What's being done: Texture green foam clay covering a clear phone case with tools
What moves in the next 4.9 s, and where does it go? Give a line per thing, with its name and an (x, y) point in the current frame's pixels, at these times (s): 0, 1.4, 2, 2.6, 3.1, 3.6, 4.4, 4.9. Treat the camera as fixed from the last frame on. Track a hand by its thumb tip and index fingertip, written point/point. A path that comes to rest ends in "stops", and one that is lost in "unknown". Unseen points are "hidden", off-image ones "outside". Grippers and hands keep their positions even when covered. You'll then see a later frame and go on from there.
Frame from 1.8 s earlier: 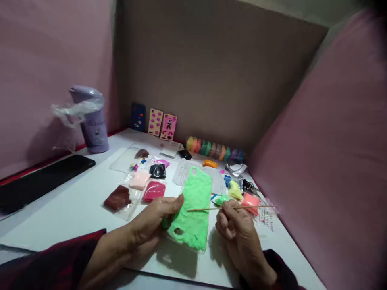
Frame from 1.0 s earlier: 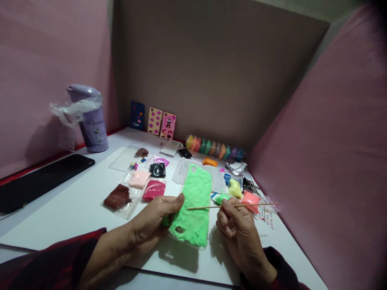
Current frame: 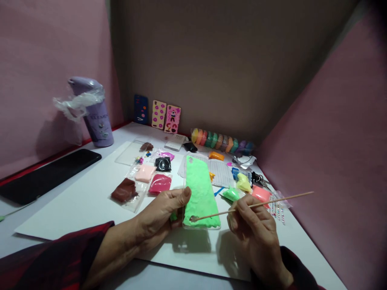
phone case covered in green clay: (200, 193) (197, 184) stops
thin wooden skewer: (252, 206) (267, 243) (256, 252) (248, 250) (218, 233) (217, 236) stops
left hand: (197, 189)/(193, 205) (192, 186)/(193, 202) (193, 187)/(193, 200) (191, 188)/(195, 203) (191, 189)/(197, 194) unknown
right hand: (239, 202)/(242, 216) (258, 234)/(245, 231) (236, 244)/(231, 236) (244, 253)/(229, 240) (239, 261)/(225, 243) (235, 257)/(225, 247) (238, 261)/(225, 249) (245, 262)/(229, 251)

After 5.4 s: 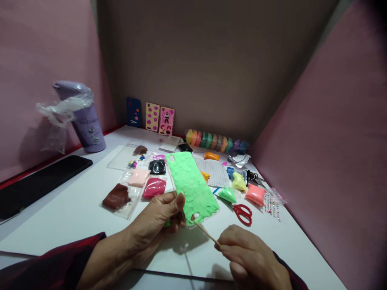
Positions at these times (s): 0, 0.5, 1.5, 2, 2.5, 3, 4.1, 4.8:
thin wooden skewer: (213, 239) (242, 252) (249, 251) (248, 253) (251, 253) (256, 254) (256, 256) (253, 257)
left hand: (187, 193)/(185, 210) (188, 194)/(186, 211) (188, 193)/(187, 213) (187, 193)/(186, 212) (190, 196)/(188, 215) stops
right hand: (236, 264)/(222, 255) (242, 253)/(227, 244) (244, 246)/(230, 240) (245, 247)/(231, 244) (247, 245)/(229, 242) (246, 243)/(231, 241) (244, 243)/(230, 243) (242, 246)/(229, 246)

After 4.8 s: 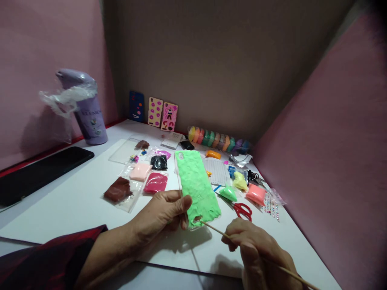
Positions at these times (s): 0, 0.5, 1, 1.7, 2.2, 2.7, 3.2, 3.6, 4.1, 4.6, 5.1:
thin wooden skewer: (256, 254) (261, 252) (264, 252) (264, 248) (297, 218) (275, 203) (287, 235) (285, 234) (284, 234) (285, 234) (282, 248)
right hand: (244, 243)/(232, 242) (254, 244)/(238, 239) (259, 244)/(241, 239) (259, 245)/(244, 238) (261, 205)/(246, 206) (254, 196)/(244, 203) (256, 224)/(240, 228) (256, 224)/(239, 228) (252, 224)/(237, 228) (255, 226)/(239, 225) (255, 234)/(237, 234)

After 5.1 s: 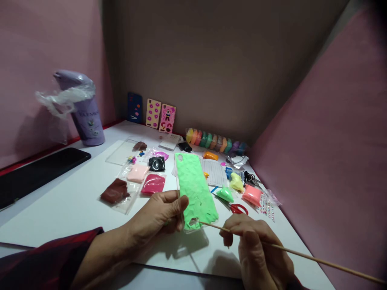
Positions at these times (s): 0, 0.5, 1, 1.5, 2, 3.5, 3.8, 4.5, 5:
thin wooden skewer: (275, 246) (272, 248) (266, 251) (266, 250) (272, 248) (249, 255) (246, 256) (251, 253) (259, 252)
right hand: (250, 233)/(233, 234) (246, 234)/(230, 234) (245, 241)/(230, 238) (245, 239)/(230, 238) (250, 235)/(233, 233) (244, 249)/(226, 247) (242, 250)/(226, 247) (246, 246)/(229, 241) (252, 244)/(236, 239)

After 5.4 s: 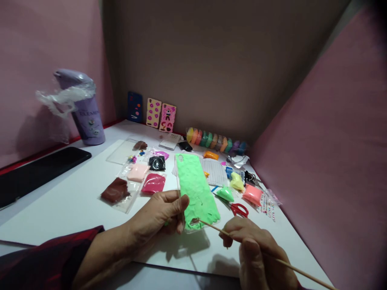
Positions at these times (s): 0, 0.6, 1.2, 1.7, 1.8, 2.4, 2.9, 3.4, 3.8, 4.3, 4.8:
phone case covered in green clay: (195, 191) (185, 178) (194, 175) (215, 169) (215, 170) (212, 180) (210, 182) (207, 147) (204, 152) (193, 159) (191, 160)
thin wooden skewer: (259, 251) (272, 222) (215, 203) (215, 203) (215, 203) (215, 203) (215, 203) (215, 203) (215, 203) hidden hidden
left hand: (191, 193)/(190, 212) (183, 180)/(180, 195) (186, 173)/(182, 190) (205, 171)/(199, 173) (205, 175)/(197, 171) (199, 200)/(197, 176) (198, 205)/(196, 175) (196, 152)/(184, 143) (193, 156)/(191, 168) (186, 162)/(183, 176) (187, 163)/(184, 178)
right hand: (246, 240)/(231, 235) (236, 199)/(228, 196) (224, 177)/(215, 173) (221, 170)/(215, 176) (221, 172)/(216, 177) (216, 183)/(213, 184) (214, 185)/(210, 187) (212, 148)/(205, 151) (208, 154)/(203, 155) (209, 176)/(207, 162) (200, 186)/(190, 178)

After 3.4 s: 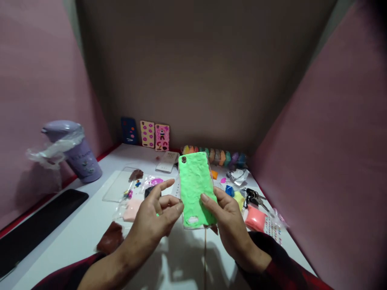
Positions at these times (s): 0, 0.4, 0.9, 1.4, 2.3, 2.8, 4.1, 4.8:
phone case covered in green clay: (197, 189) (196, 190) (186, 196) (185, 198) (184, 197) (184, 198) (184, 194) (183, 194)
left hand: (184, 202)/(175, 182) (184, 198)/(184, 210) (179, 202)/(177, 217) stops
right hand: (201, 194)/(196, 192) (200, 194)/(196, 191) (203, 220)/(199, 205) (195, 230)/(184, 223) (196, 230)/(184, 223) (195, 228)/(184, 224) (191, 230)/(182, 226) (190, 229)/(181, 226)

